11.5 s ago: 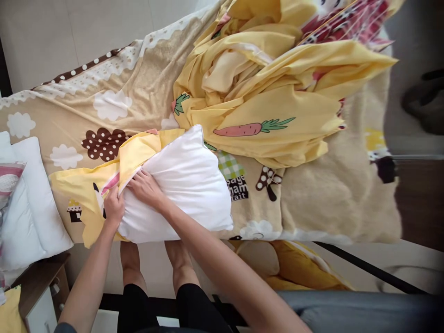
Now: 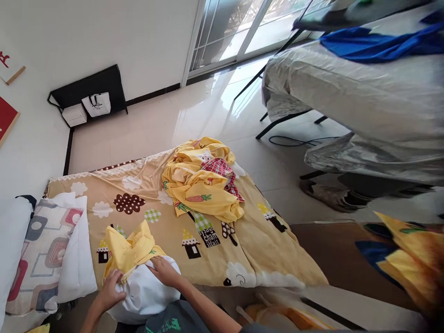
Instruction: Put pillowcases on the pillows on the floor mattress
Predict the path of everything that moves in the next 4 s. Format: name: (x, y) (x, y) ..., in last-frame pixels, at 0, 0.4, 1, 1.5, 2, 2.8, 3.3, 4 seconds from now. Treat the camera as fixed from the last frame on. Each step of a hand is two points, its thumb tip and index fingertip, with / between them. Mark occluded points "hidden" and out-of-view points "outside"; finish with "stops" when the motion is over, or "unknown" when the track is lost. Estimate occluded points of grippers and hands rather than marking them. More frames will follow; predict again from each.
white pillow: (146, 291) (149, 287) (132, 263) (120, 266) (121, 284) (100, 260) (126, 299) (134, 288)
yellow rabbit-print pillowcase: (130, 250) (127, 250) (118, 225) (100, 222) (87, 230) (35, 274) (81, 260) (127, 245)
left hand: (123, 287)/(125, 280) (123, 280)/(131, 282) (98, 251)/(100, 256) (83, 254)/(83, 260) (68, 275)/(66, 292) (73, 294)/(76, 323) unknown
right hand: (149, 267)/(146, 264) (153, 261)/(147, 252) (147, 234)/(141, 227) (139, 223)/(142, 224) (170, 236)/(159, 216) (120, 241)/(118, 243) (133, 278)/(120, 284) (133, 268)/(128, 271)

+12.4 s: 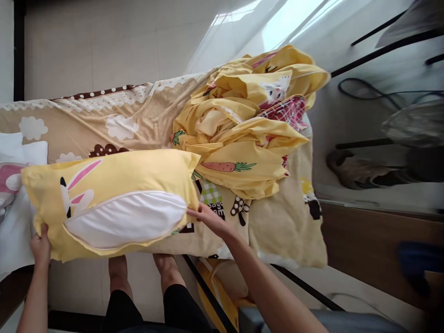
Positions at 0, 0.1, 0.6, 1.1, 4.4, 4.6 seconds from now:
white pillow: (125, 217) (121, 211) (114, 210) (114, 219) (117, 216) (120, 213)
yellow rabbit-print pillowcase: (114, 203) (114, 204) (110, 201) (110, 200) (114, 192) (115, 191)
right hand: (185, 209)/(182, 205) (179, 214)/(179, 209) (156, 187)/(159, 177) (168, 190)/(155, 177) (155, 179)/(160, 183) (164, 176)/(168, 173)

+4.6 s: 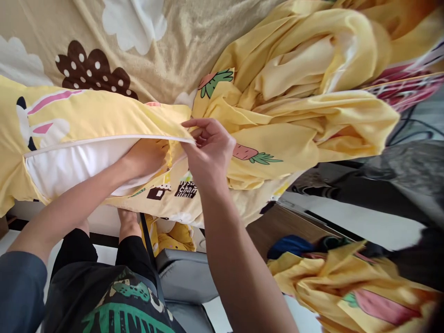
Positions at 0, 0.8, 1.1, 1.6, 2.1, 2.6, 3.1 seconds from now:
white pillow: (87, 166) (79, 172) (81, 168) (83, 160) (90, 167) (84, 159) (94, 168)
yellow rabbit-print pillowcase: (87, 134) (83, 141) (82, 139) (88, 133) (96, 137) (93, 132) (96, 137)
left hand: (166, 156)/(168, 154) (129, 185)/(133, 162) (134, 170)/(142, 159) (140, 151)/(144, 141) (142, 189)/(137, 194) (132, 169)/(145, 167) (153, 190)/(157, 189)

